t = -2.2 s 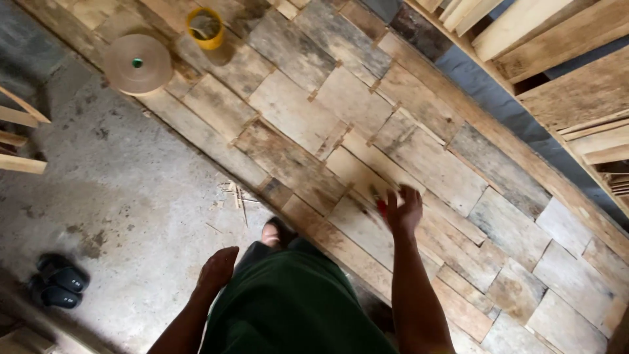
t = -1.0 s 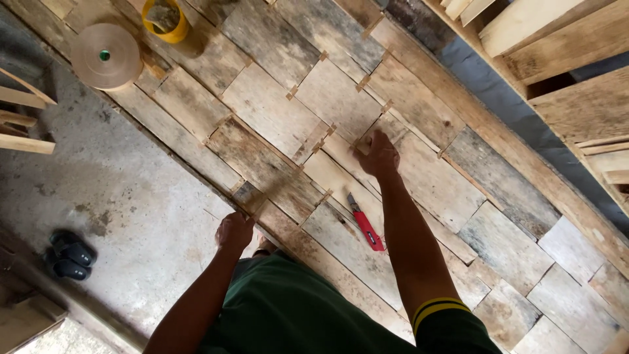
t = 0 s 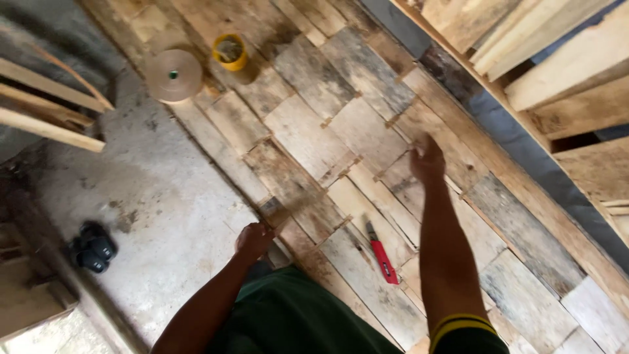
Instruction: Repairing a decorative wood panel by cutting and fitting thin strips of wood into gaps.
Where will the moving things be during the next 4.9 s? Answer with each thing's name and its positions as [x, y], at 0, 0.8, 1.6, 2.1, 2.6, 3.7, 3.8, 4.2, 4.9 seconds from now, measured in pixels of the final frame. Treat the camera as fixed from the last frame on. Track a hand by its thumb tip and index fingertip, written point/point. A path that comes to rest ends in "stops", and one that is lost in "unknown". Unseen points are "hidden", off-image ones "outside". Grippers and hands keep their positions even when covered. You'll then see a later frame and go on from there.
red utility knife: [381, 257] [381, 257] [381, 257] [381, 257] [381, 257] [358, 251] [355, 255] [358, 253] [180, 95]
roll of brown paper tape: [174, 76] [174, 76] [147, 56] [146, 63] [150, 52] [123, 44] stops
strip of brown paper tape: hidden hidden hidden hidden hidden hidden hidden [180, 86] [109, 31]
left hand: [277, 232]/[268, 237] [185, 106]/[173, 92] [166, 85]/[155, 45] [140, 76]/[155, 72] [137, 49]/[158, 52] [189, 62]/[193, 63] [184, 55]/[186, 56] [157, 51]/[157, 47] [113, 46]/[117, 52]
right hand: [410, 150]/[428, 133] [294, 174]/[297, 169] [211, 93]/[213, 92] [243, 122]/[245, 120] [277, 145]/[277, 144] [338, 265]/[359, 257] [343, 263]/[358, 253] [346, 257]/[355, 258] [177, 100]/[185, 91]

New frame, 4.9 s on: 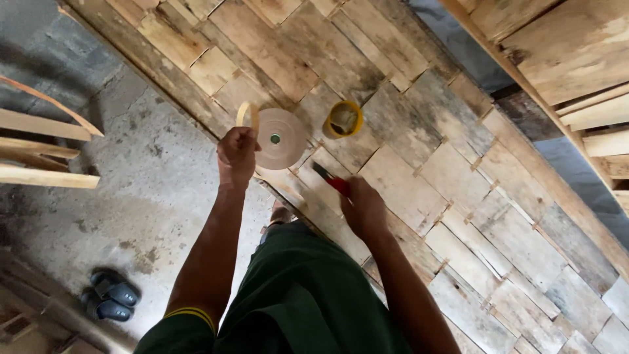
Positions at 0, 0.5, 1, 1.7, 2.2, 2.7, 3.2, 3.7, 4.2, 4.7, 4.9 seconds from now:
red utility knife: [335, 182] [268, 134] [265, 125] [380, 99] [374, 181] [406, 183] stops
strip of brown paper tape: [248, 114] [254, 126] [251, 167] [243, 170] [269, 137] [341, 140] [353, 132] [341, 130] [348, 142] [346, 152] [366, 161]
left hand: [253, 131]/[255, 135] [258, 140]/[247, 145] [257, 139]/[254, 139] [259, 134]/[258, 135] [277, 114]/[274, 107] [342, 144]/[340, 141] [348, 134]/[339, 111] [342, 120]/[331, 97] [332, 91]/[313, 66] [340, 126]/[322, 93] [368, 180]/[359, 137]
right hand: [343, 193]/[349, 183] [294, 152]/[294, 138] [292, 144]/[295, 129] [387, 121]/[401, 109] [372, 194]/[382, 188] [347, 161]/[370, 138] [358, 150]/[354, 150] [347, 159]/[342, 159] [378, 216]/[375, 217] [421, 247]/[421, 242] [369, 209]/[387, 179]

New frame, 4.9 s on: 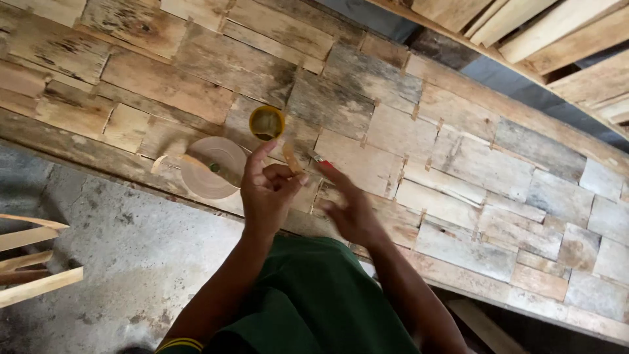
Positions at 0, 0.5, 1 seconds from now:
strip of brown paper tape: [292, 160] [270, 179] [268, 162]
left hand: [302, 176]/[275, 143] [230, 154]/[198, 142] [286, 170]/[291, 172]
right hand: [319, 200]/[320, 166] [300, 201]/[295, 207] [298, 187]/[288, 173]

